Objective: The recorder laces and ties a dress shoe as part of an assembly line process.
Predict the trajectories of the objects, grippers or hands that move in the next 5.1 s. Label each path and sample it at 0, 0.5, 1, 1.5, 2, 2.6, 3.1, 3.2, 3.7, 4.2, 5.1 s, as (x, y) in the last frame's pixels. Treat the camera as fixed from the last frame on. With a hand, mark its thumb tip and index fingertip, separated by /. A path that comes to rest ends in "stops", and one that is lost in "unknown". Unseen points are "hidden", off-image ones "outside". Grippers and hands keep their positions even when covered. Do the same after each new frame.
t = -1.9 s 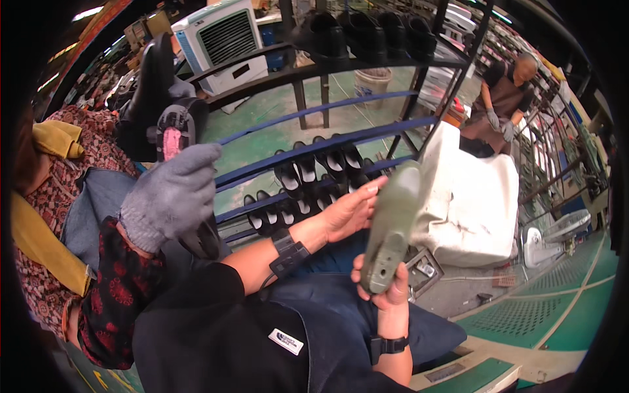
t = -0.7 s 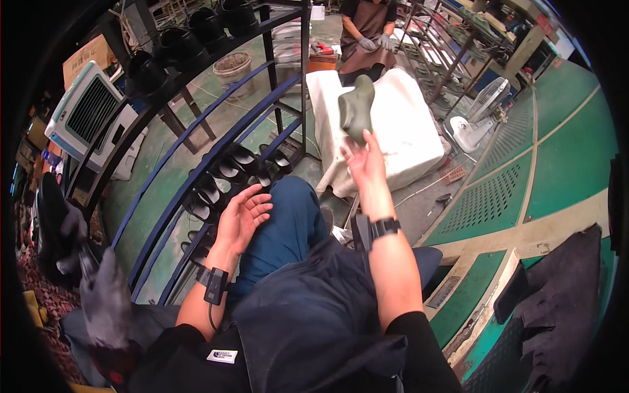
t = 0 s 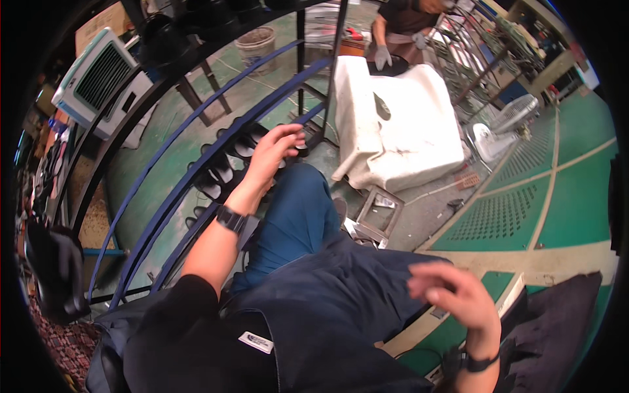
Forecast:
left hand: (293, 135)/(300, 128) (251, 129)/(248, 108) (239, 118)/(239, 99) (242, 122)/(240, 105) (250, 130)/(246, 115) stops
right hand: (428, 297)/(417, 272) (428, 298)/(431, 281) (407, 311)/(409, 291) (411, 312)/(414, 292) (414, 316)/(417, 296) stops

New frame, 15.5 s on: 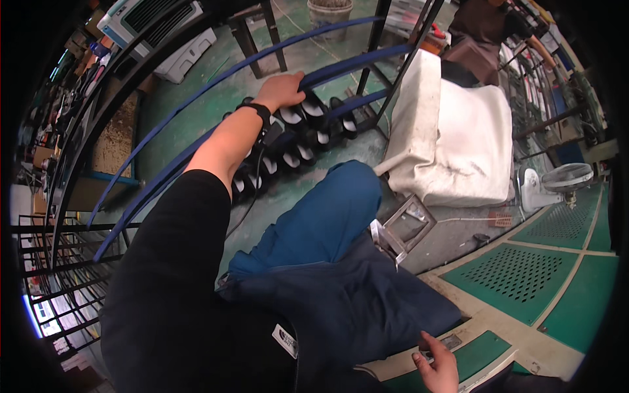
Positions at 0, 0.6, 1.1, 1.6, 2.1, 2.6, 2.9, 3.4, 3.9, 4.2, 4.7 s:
left hand: (301, 93)/(299, 77) (299, 74)/(296, 70) (299, 74)/(292, 70) (302, 76)/(295, 74) (308, 79)/(296, 76) (307, 79)/(295, 75) (306, 77)/(293, 75) (317, 199)/(335, 184) (252, 175)/(244, 154) (258, 167)/(248, 150) (255, 172)/(252, 161)
right hand: (418, 354)/(426, 334) (412, 364)/(423, 339) (418, 358)/(425, 339) (417, 361)/(424, 340) (418, 360)/(426, 338) (411, 365)/(423, 339) (412, 365)/(423, 338) (423, 355)/(429, 335) (432, 349)/(438, 332) stops

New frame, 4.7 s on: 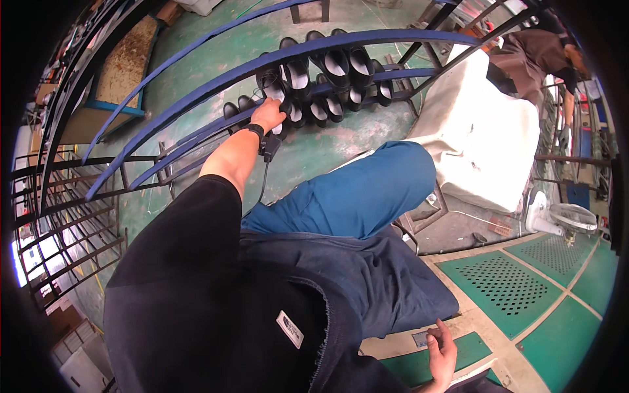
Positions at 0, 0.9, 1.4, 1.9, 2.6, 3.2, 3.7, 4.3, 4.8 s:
black lace-up dress shoe: (272, 84) (414, 147) (416, 229) (397, 224) (407, 221) (408, 221) (404, 216) (406, 214) (408, 211)
left hand: (282, 115)/(279, 104) (332, 199)/(328, 181) (321, 245)/(324, 240) (307, 256)/(313, 242) (362, 211)/(385, 186) (364, 205)/(373, 199) (364, 208)/(371, 209) (361, 205)/(366, 205) (367, 203)/(376, 202)
right hand: (430, 338)/(439, 322) (424, 340)/(435, 322) (418, 333)/(435, 308) (360, 244)/(376, 237) (404, 218)/(402, 213) (379, 234)/(380, 224) (371, 217)/(375, 218) (392, 208)/(386, 206) (389, 205)/(383, 207)

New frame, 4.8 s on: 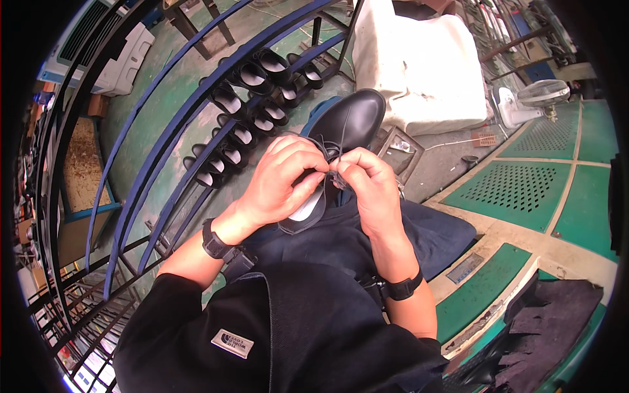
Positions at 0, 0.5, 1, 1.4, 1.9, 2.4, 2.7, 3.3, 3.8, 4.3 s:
left hand: (319, 175)/(321, 169) (312, 169)/(316, 160) (260, 132)/(278, 146) (198, 103)/(215, 115) (321, 155)/(329, 126) (325, 138)/(335, 154) (325, 159)/(351, 147) (318, 154)/(344, 132) (265, 119)/(298, 113) (274, 159)/(279, 144)
right hand: (338, 165)/(334, 170) (401, 167)/(388, 170) (329, 194)/(339, 168) (379, 165)/(364, 163) (357, 182)/(357, 168) (357, 199)/(364, 193) (366, 167)/(359, 151) (351, 162)/(348, 147) (373, 200)/(372, 196) (364, 201)/(368, 197)

